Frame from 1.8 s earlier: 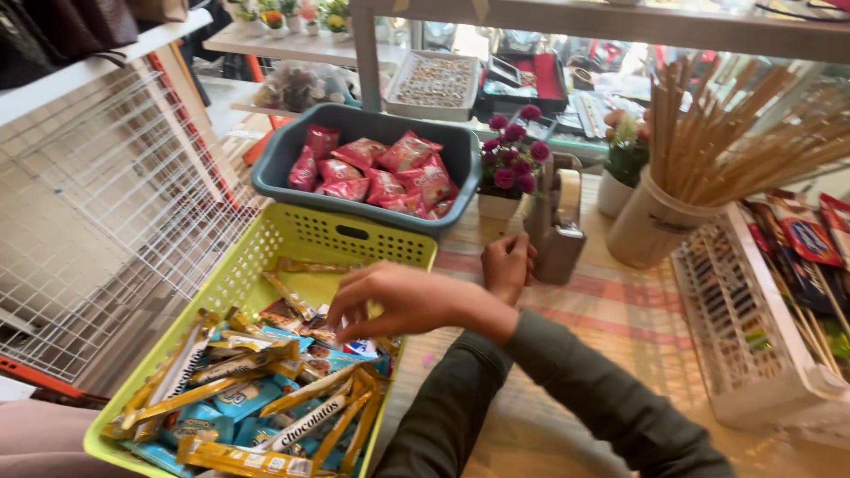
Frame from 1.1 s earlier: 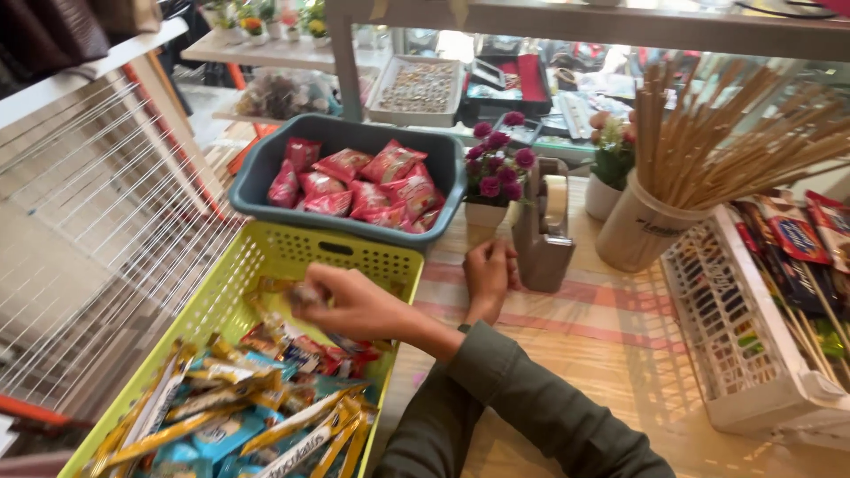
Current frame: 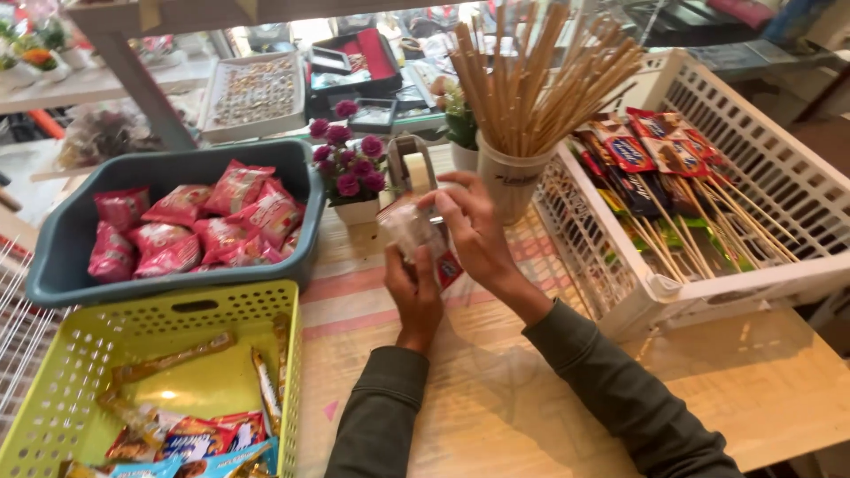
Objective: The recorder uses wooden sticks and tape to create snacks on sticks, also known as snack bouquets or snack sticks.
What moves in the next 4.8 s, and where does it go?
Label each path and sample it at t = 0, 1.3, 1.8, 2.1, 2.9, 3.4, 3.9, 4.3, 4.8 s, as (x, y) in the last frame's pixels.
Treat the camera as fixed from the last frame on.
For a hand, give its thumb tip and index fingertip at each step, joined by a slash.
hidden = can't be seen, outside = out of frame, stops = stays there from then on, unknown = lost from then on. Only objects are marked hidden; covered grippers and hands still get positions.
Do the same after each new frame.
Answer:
red and white flat snack packet: (420, 240) (354, 233) (354, 230) (353, 229) (358, 231) (386, 249) (443, 321) stops
wooden skewer stick: hidden hidden hidden hidden outside (561, 166) (540, 298) (533, 275) (549, 309)
left hand: (431, 248)/(428, 238) (356, 232)/(352, 225) (355, 230)/(353, 227) (355, 230)/(354, 226) (352, 230)/(351, 217) (380, 245)/(383, 247) (444, 309)/(418, 315) (436, 240)/(415, 234) (449, 248)/(435, 228)
right hand: (452, 190)/(436, 197) (549, 33)/outside (451, 36)/(461, 35) (462, 55)/(460, 44) outside (485, 194)/(487, 192) (478, 219)/(488, 225) (470, 170)/(468, 196) (441, 200)/(447, 209)

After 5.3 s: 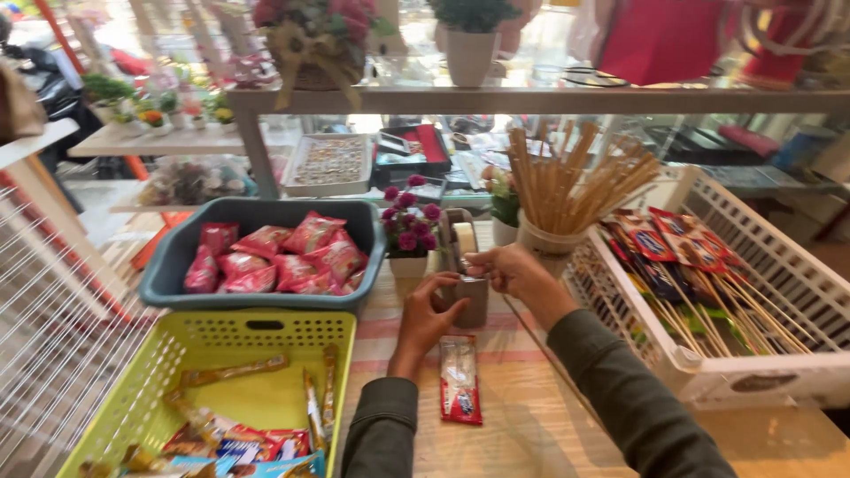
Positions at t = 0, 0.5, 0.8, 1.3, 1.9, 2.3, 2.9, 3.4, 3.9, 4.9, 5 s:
wooden skewer stick: (547, 356) (568, 385) (550, 358) (521, 317) (522, 324) (557, 353) (557, 353) (583, 386) (580, 324) (546, 305) (545, 305)
strip of clear tape: hidden (474, 267) (478, 289) (477, 312) (468, 316) (467, 335) (465, 326) hidden hidden (547, 310) (547, 310)
left hand: (465, 301)/(455, 284) (465, 304)/(452, 285) (466, 305)/(453, 286) (465, 287)/(459, 284) (476, 296)/(464, 284) (480, 311)/(469, 271) (456, 281)/(453, 285) (505, 261)/(498, 254) (514, 273)/(510, 263) (531, 304)/(504, 265) (532, 304)/(502, 266)
right hand: (468, 255)/(474, 261) (487, 275)/(487, 284) (494, 307)/(498, 315) (483, 343)/(493, 348) (477, 347)/(485, 351) (473, 360)/(481, 363) (479, 344)/(477, 334) (533, 313)/(549, 311) (557, 249)/(558, 229) (555, 304)/(560, 282) (557, 304)/(561, 282)

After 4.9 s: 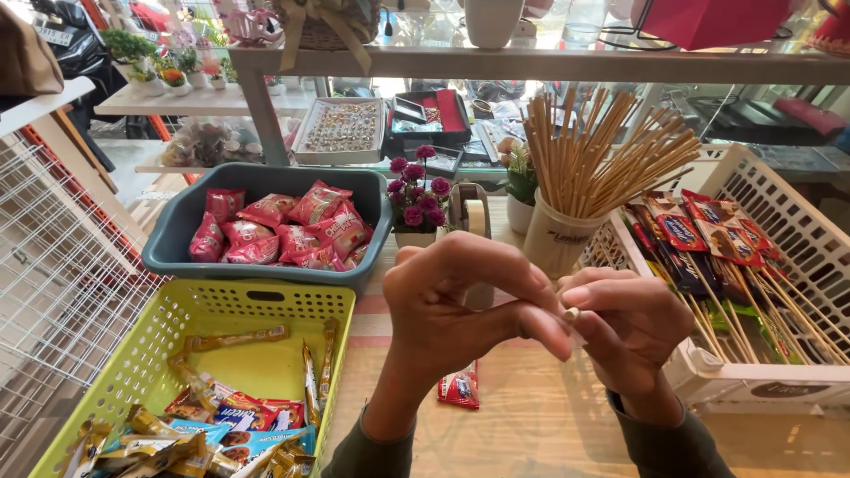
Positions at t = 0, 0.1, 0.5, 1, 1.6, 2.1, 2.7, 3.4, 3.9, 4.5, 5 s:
wooden skewer stick: (571, 316) (570, 315) (572, 315) (567, 319) (568, 303) (550, 286) (480, 228) (493, 229) (473, 222) (471, 226) (583, 149)
strip of clear tape: (572, 332) (573, 333) (575, 332) (573, 335) (569, 306) hidden hidden hidden hidden hidden hidden
left hand: (553, 322)/(525, 273) (555, 322)/(523, 275) (558, 326)/(522, 283) (558, 325)/(522, 284) (569, 305)/(550, 258) (530, 240)/(516, 228) (440, 194)/(434, 181) (459, 200)/(458, 187) (354, 179)/(358, 170) (390, 185)/(388, 184) (468, 327)/(423, 300)
right hand: (582, 315)/(590, 289) (584, 315)/(591, 289) (583, 315)/(593, 290) (579, 318)/(589, 293) (583, 305)/(579, 283) (607, 281)/(600, 254) (503, 273)/(493, 273) (507, 244)/(506, 254) (523, 253)/(553, 224) (511, 262)/(514, 258) (600, 211)/(599, 216)

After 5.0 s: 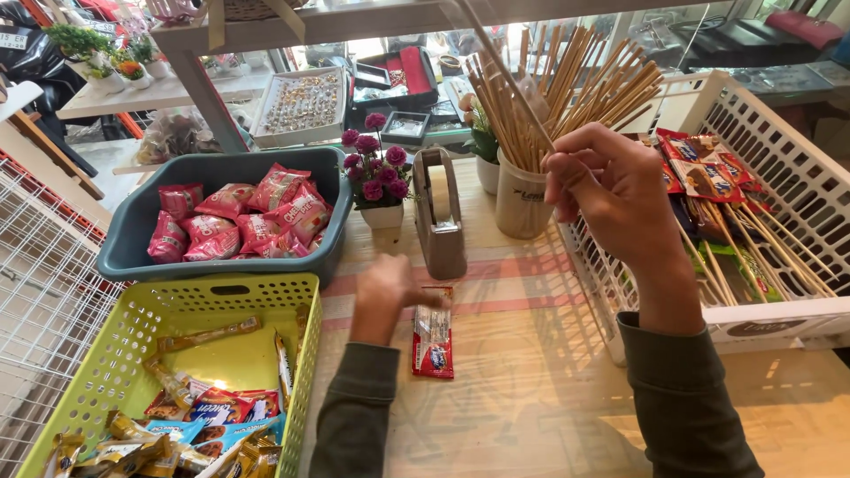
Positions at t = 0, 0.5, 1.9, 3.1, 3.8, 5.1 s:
red and white flat snack packet: (433, 332) (409, 303) (383, 188) (399, 196) (432, 208) (709, 121)
wooden skewer stick: (518, 93) (511, 116) (429, 251) (450, 280) (470, 289) (718, 205)
left hand: (444, 295)/(397, 273) (412, 292)/(404, 271) (351, 157)/(385, 147) (374, 169)/(410, 163) (424, 174)/(444, 150) (314, 164)/(353, 137)
right hand: (548, 160)/(549, 166) (528, 176)/(524, 183) (435, 265)/(437, 271) (434, 250)/(436, 201) (441, 241)/(440, 231) (721, 133)/(728, 124)

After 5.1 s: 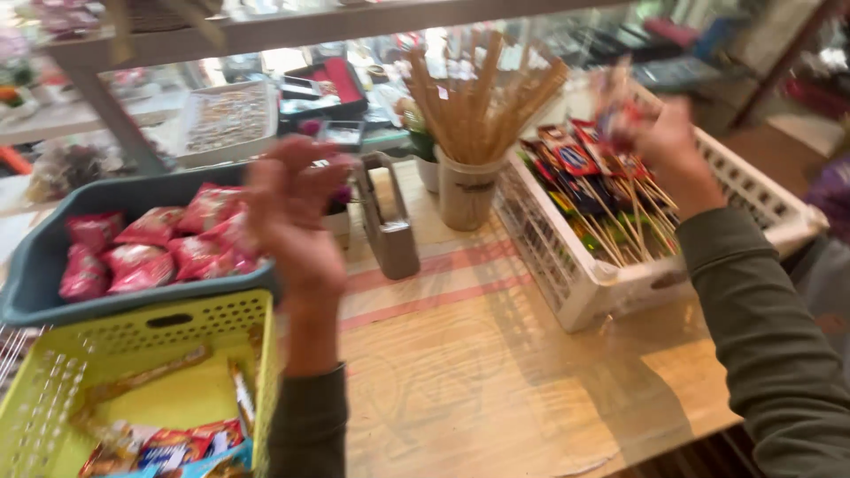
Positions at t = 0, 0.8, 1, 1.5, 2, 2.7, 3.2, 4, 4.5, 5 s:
red and white flat snack packet: (618, 113) (602, 135) (597, 141) (583, 161) stops
pink puffy snack pouch: (236, 236) (236, 236) (236, 236) (236, 236) (240, 205) (416, 329) stops
wooden skewer stick: hidden hidden hidden hidden hidden hidden hidden (549, 87) (588, 69) (627, 191)
left hand: (260, 169)/(298, 141) (346, 233)/(352, 235) (348, 231)/(354, 233) (320, 238)/(333, 238) (310, 245)/(322, 243) (310, 249)/(323, 246) (316, 249)/(330, 248) (319, 244)/(332, 242) stops
right hand: (628, 123)/(632, 115) (380, 120)/(367, 93) (250, 206)/(202, 196) (241, 221)/(217, 190) (251, 228)/(246, 199) (453, 156)/(458, 141) (560, 89)/(561, 65) (576, 86)/(566, 67) (636, 20)/(633, 23) (603, 146)/(599, 150)

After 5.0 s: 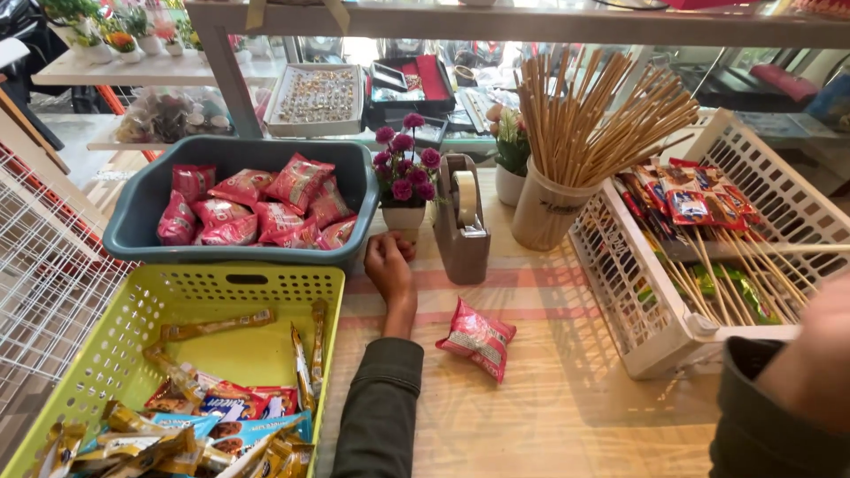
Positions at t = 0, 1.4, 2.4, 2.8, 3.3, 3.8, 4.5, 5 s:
pink puffy snack pouch: (478, 339) (478, 339) (478, 339) (478, 339) (478, 339) (478, 339) (489, 291) (541, 265)
wooden skewer stick: (770, 248) (562, 338) (575, 407) (568, 409) (565, 404) (567, 403) hidden hidden
strip of clear tape: hidden hidden (482, 275) (480, 280) (482, 286) (486, 292) (477, 229) (501, 222)
left hand: (388, 236)/(399, 237) (479, 261)/(465, 240) (474, 242)/(468, 242) (491, 255)/(479, 239) (484, 257)/(457, 255) (484, 263)/(477, 278) (466, 188)/(468, 177) (482, 188)/(484, 173)
right hand: (750, 195)/(744, 198) (490, 205)/(493, 223) (495, 294)/(497, 317) (490, 300)/(491, 319) (490, 301)/(490, 321) (492, 303)/(488, 324) (518, 335)/(511, 251) (536, 345)/(542, 257)

